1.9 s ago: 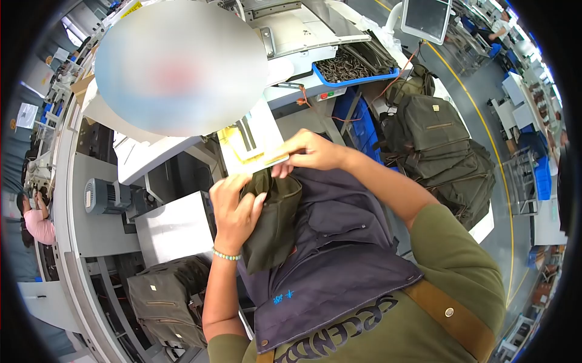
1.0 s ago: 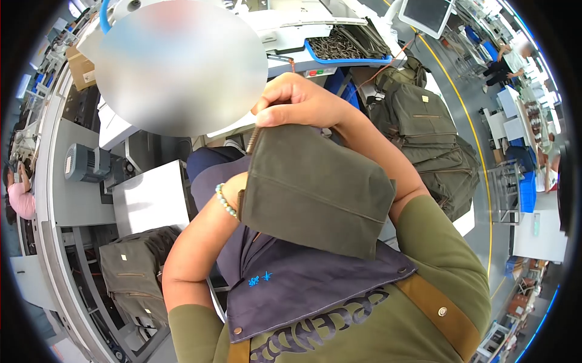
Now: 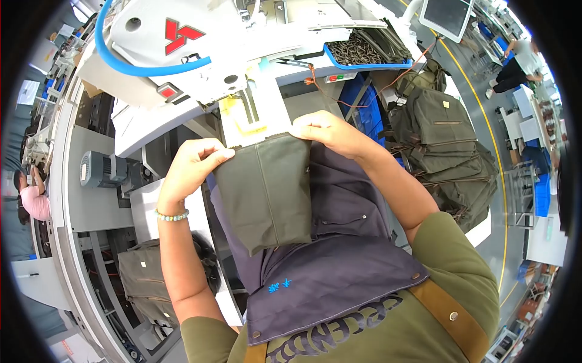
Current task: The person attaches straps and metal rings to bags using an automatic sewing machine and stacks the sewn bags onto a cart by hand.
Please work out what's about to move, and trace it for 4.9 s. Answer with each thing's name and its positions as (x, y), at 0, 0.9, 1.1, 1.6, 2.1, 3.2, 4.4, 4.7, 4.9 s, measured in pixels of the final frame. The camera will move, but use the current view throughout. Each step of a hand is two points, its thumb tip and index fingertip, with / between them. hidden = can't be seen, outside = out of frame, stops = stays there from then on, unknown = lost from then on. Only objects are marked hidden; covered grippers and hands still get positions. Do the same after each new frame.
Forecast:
olive green zippered bag: (266, 191) (266, 149) (266, 150) (265, 150) (265, 149) stops
left hand: (232, 154)/(224, 165) (222, 110)/(219, 101) (220, 112)/(216, 99) (220, 111)/(219, 99) stops
right hand: (291, 137)/(300, 145) (276, 90)/(280, 97) (275, 91)/(279, 98) (276, 88)/(277, 97) (276, 90)/(274, 97) (271, 90)/(267, 91) stops

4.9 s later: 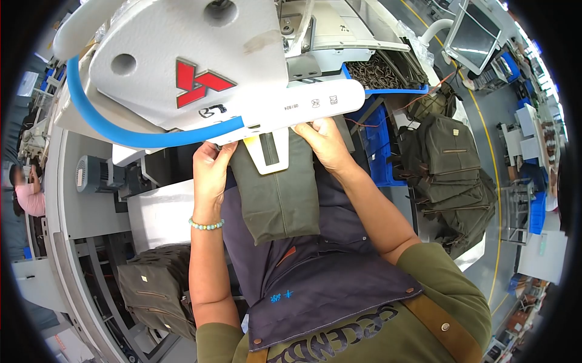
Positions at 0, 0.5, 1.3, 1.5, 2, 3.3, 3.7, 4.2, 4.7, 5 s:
olive green zippered bag: (278, 186) (276, 188) (277, 187) (276, 187) (280, 187) (272, 213) (317, 176) (322, 159) (318, 172) (282, 220)
left hand: (233, 138)/(233, 132) (217, 148)/(224, 141) (228, 138)/(233, 132) (234, 135)/(236, 130) (234, 135)/(233, 129) (234, 224)/(202, 187) (232, 190)/(222, 185) (220, 195)/(213, 188) (217, 196)/(211, 187) (195, 206)/(192, 196)
right hand: (292, 123)/(285, 123) (303, 120)/(297, 111) (296, 122)/(294, 124) (296, 121)/(291, 127) (295, 121)/(292, 128) (392, 180)/(324, 201) (339, 170)/(325, 167) (344, 132)/(331, 104) (348, 196)/(331, 175) (361, 193)/(365, 192)

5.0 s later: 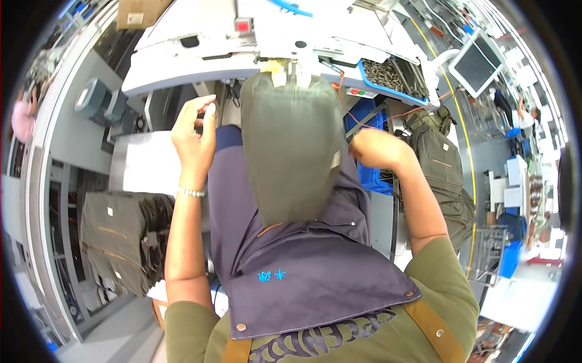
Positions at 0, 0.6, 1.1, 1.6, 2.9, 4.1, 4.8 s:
olive green zippered bag: (289, 145) (302, 109) (308, 111) (304, 116) (305, 122) (313, 109) (315, 102)
left hand: (212, 108)/(213, 98) (296, 146)/(299, 136) (294, 106)/(300, 94) (292, 94)/(298, 83) (295, 107)/(301, 84) (305, 103)/(304, 90) (305, 107)/(301, 87)
right hand: (359, 156)/(361, 157) (321, 54)/(315, 51) (313, 70)/(310, 66) (307, 81)/(301, 71) (301, 68)/(300, 69) (297, 63)/(301, 69) (308, 59)/(299, 49)

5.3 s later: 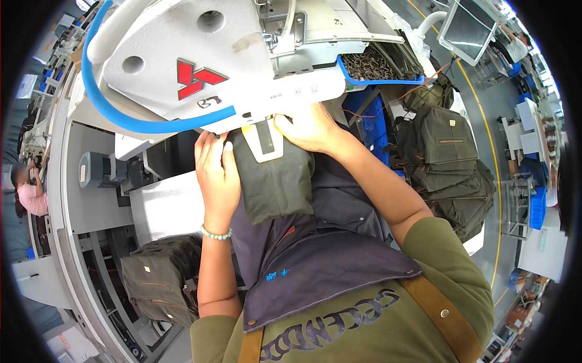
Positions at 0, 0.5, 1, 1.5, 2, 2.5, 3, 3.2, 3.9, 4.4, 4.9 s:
olive green zippered bag: (275, 172) (273, 176) (274, 176) (275, 175) (273, 173) (269, 177) (262, 164) (261, 158) (272, 172) (266, 171) (268, 154)
left hand: (228, 146)/(228, 130) (227, 128)/(221, 126) (233, 148)/(227, 147) (231, 163)/(239, 140) (232, 166)/(237, 141) (224, 173)/(232, 145) (220, 159)/(226, 131) (220, 154)/(224, 128) (233, 167)/(239, 143) (224, 167)/(231, 143) (227, 152)/(232, 125)
right hand: (275, 115)/(262, 110) (274, 116)/(263, 113) (275, 117)/(262, 115) (275, 118)/(266, 103) (275, 115)/(259, 110) (271, 119)/(260, 116) (259, 105)/(252, 87) (259, 100)/(254, 81) (277, 113)/(264, 107) (272, 114)/(259, 106) (266, 98)/(259, 84)

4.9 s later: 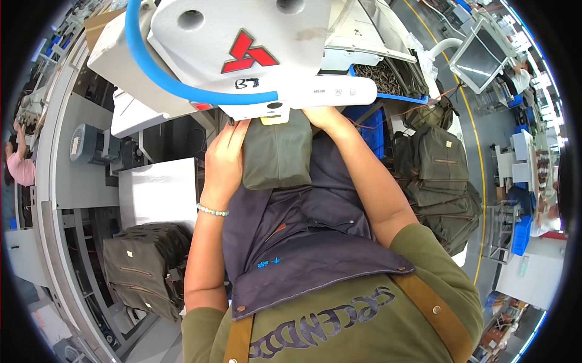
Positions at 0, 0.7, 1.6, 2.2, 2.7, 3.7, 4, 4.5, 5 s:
olive green zippered bag: (277, 150) (277, 164) (276, 167) (274, 193) (260, 221) (259, 224) (255, 228) (252, 222) (293, 208)
small thread snips: hidden hidden hidden hidden hidden (291, 169) (254, 186) (240, 187) (319, 80)
left hand: (236, 141)/(247, 115) (240, 157)/(250, 132) (239, 121)/(235, 124) (244, 143)/(229, 159) (221, 207)/(203, 223) (226, 212)/(223, 219) (225, 213)/(223, 220) (219, 200)/(219, 211) (261, 202)/(261, 205)
right hand: (283, 94)/(279, 79) (293, 111)/(283, 105) (303, 114)/(305, 119) (303, 144)/(313, 152) (327, 77)/(328, 77) (304, 182)/(288, 161) (274, 183)/(252, 168) (267, 185)/(246, 173) (329, 88)/(320, 80)

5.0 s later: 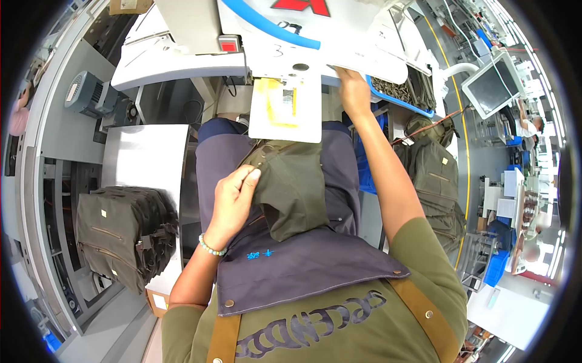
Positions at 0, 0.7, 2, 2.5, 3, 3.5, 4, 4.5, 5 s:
olive green zippered bag: (289, 186) (279, 189) (247, 200) (242, 195) (210, 186) (220, 189) (212, 197) (107, 255) (111, 257)
left hand: (258, 173)/(256, 178) (259, 147)/(254, 155) (196, 220)/(189, 204) (174, 213)/(175, 210) (236, 247)/(236, 235) (219, 206)/(194, 182) (176, 210)/(182, 200) (100, 276)/(96, 271) (99, 267)/(89, 271)
right hand: (344, 79)/(337, 69) (319, 215)/(309, 216) (302, 175)/(298, 170) (312, 163)/(310, 153) (228, 170)/(221, 162) (216, 180)/(211, 172) (209, 171)/(204, 166) (218, 185)/(211, 189) (235, 179)/(228, 183)

